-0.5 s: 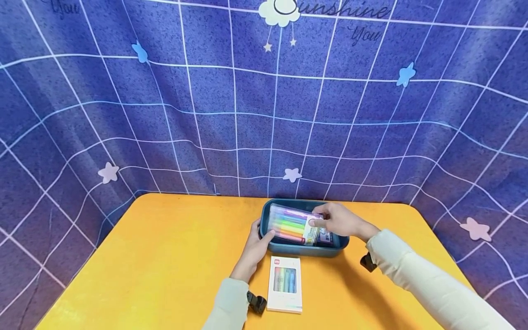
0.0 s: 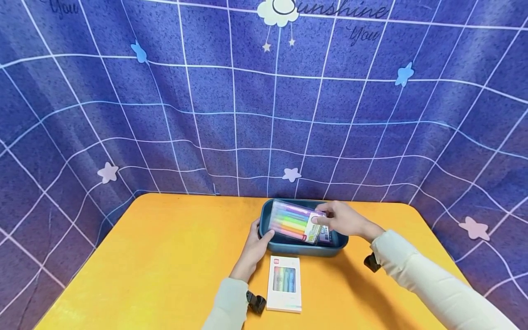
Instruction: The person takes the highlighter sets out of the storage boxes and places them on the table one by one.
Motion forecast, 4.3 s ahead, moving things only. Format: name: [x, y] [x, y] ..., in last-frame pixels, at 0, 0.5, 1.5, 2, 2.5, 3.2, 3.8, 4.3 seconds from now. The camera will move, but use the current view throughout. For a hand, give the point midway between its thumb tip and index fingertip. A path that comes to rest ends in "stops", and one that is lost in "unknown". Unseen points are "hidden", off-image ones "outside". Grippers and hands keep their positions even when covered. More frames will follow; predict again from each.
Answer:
clear pack of rainbow highlighters: [295, 223] [298, 221] [305, 222] [310, 224] [311, 227] [314, 236] [315, 243] [317, 252]
right hand: [308, 223] [311, 220] [318, 224] [324, 225] [325, 229] [329, 240] [332, 252] [334, 262]

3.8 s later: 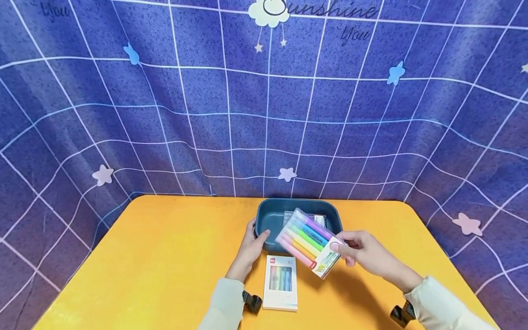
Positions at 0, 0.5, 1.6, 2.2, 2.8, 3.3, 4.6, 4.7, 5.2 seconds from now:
clear pack of rainbow highlighters: [309, 242] [312, 251] [318, 272] [320, 279] [321, 287] stops
right hand: [326, 250] [329, 260] [332, 282] [331, 292] [331, 304] [330, 303] [328, 309] stops

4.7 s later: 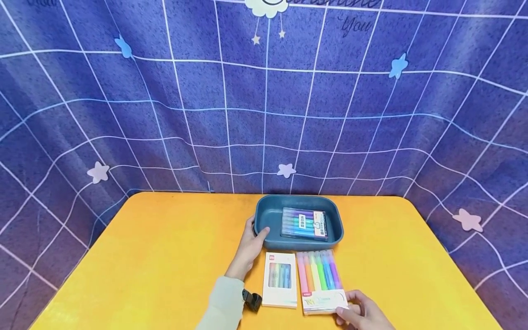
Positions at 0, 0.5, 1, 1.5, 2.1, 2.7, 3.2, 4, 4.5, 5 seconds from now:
right hand: [330, 305] [331, 305] [334, 306] [336, 305] [339, 292] [347, 251] [342, 233] [337, 218] [330, 216] [328, 213]

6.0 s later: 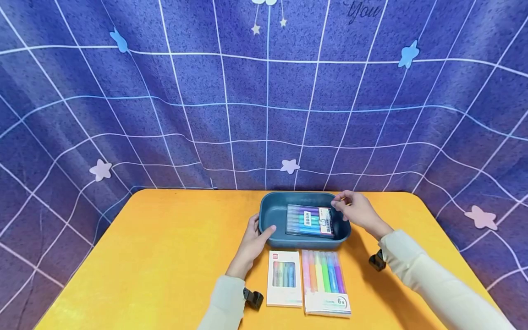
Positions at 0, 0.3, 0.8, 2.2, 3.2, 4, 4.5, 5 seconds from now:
right hand: [327, 202] [326, 203] [323, 202] [313, 209] [308, 219] [305, 218] [307, 217] [313, 221]

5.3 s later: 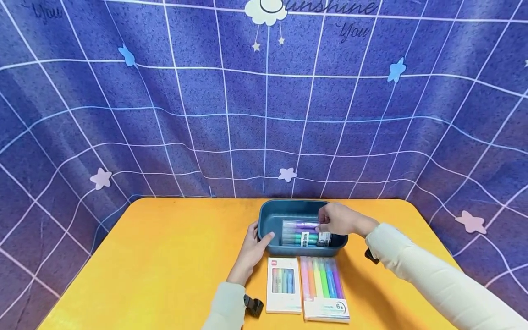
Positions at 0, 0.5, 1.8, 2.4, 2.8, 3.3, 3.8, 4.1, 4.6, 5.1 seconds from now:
clear pack of blue and purple highlighters: [306, 234] [307, 234] [307, 235] [306, 233] [305, 232] [306, 229] [311, 225] [315, 224] [319, 220] [325, 218]
right hand: [314, 229] [319, 229] [319, 231] [319, 230] [317, 228] [317, 221] [323, 218] [326, 218] [331, 215] [338, 215]

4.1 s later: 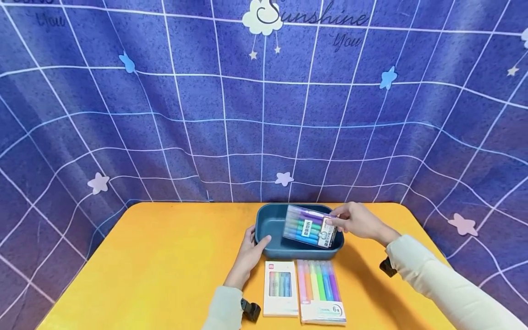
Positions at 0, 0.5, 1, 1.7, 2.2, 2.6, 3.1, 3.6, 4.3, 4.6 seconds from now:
clear pack of blue and purple highlighters: [311, 226] [315, 222] [321, 221] [335, 216] [343, 216] [350, 224] [356, 234] [361, 245] [369, 262] [371, 270]
right hand: [322, 221] [326, 218] [333, 218] [350, 216] [358, 218] [367, 228] [374, 240] [378, 256] [383, 282] [386, 292]

